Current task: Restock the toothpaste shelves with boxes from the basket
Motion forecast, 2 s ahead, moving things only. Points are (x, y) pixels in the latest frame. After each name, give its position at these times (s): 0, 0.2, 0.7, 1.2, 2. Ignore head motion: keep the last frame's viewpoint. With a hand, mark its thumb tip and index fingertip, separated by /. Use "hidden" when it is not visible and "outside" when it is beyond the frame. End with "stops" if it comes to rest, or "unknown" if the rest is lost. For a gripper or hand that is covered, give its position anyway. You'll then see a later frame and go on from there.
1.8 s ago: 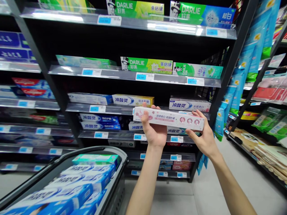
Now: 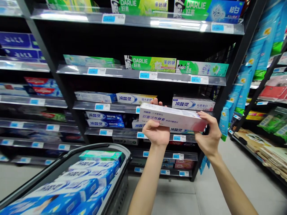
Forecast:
white and pink toothpaste box: (173, 118) (175, 117) (175, 117) (197, 114) (178, 95)
left hand: (158, 121)/(154, 102) (159, 124)/(155, 101) (160, 117)/(152, 98) (187, 120)/(174, 103) (171, 92)/(165, 92)
right hand: (196, 127)/(200, 116) (199, 127)/(201, 118) (193, 125)/(203, 115) (226, 110)/(217, 113) (263, 113)/(257, 115)

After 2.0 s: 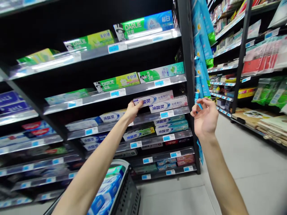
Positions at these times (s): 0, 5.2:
right hand: (204, 99)/(205, 101) (175, 101)/(173, 103)

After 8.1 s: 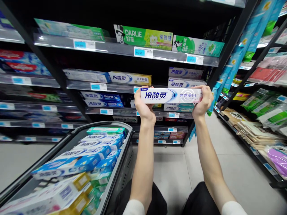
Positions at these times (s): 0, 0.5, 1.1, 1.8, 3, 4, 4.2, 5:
white and pink toothpaste box: (171, 96) (170, 96) (171, 95) (177, 91) (182, 95) (181, 96) (185, 98) (173, 96)
left hand: (137, 86)/(147, 87) (134, 86)/(147, 86) (139, 87)/(145, 85) (150, 84)/(153, 79) (143, 86)/(157, 89) (148, 85)/(159, 88) (157, 87)/(164, 91) (153, 87)/(152, 86)
right hand: (206, 86)/(196, 90) (205, 87)/(197, 90) (204, 86)/(195, 91) (208, 86)/(201, 83) (219, 92)/(204, 85) (219, 93)/(203, 85) unknown

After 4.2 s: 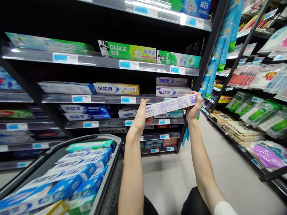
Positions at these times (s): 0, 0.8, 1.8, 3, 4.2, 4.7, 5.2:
white and pink toothpaste box: (171, 105) (160, 104) (152, 110) (150, 111) stops
left hand: (142, 97)/(151, 99) (139, 97)/(138, 95) (115, 104)/(122, 108) (120, 111)/(120, 110) stops

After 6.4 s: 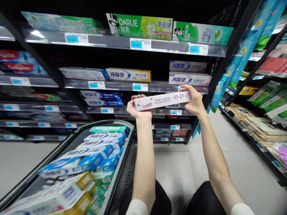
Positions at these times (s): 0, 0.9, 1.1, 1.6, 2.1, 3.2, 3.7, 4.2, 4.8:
white and pink toothpaste box: (162, 100) (162, 100) (162, 100) (163, 100) (162, 100) (172, 92) stops
left hand: (133, 99)/(133, 99) (133, 100)/(133, 99) (133, 100)/(133, 99) (133, 99)/(133, 99) (134, 99)/(134, 99) (137, 84)/(144, 82) (137, 84)/(144, 83) stops
right hand: (180, 101)/(180, 87) (180, 101)/(180, 87) (180, 101)/(180, 87) (180, 102)/(180, 87) (180, 102)/(180, 87) (198, 85)/(194, 83) (196, 85)/(192, 85) stops

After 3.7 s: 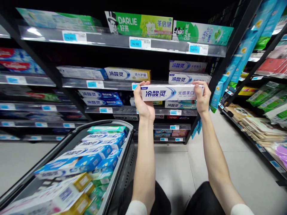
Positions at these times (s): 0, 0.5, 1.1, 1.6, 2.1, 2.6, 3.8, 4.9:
left hand: (136, 83)/(144, 83) (137, 84)/(144, 83) (137, 84)/(144, 84) (137, 84)/(145, 84) (136, 84)/(144, 84) (136, 84)/(145, 84) (138, 85)/(146, 85) (148, 82)/(153, 82)

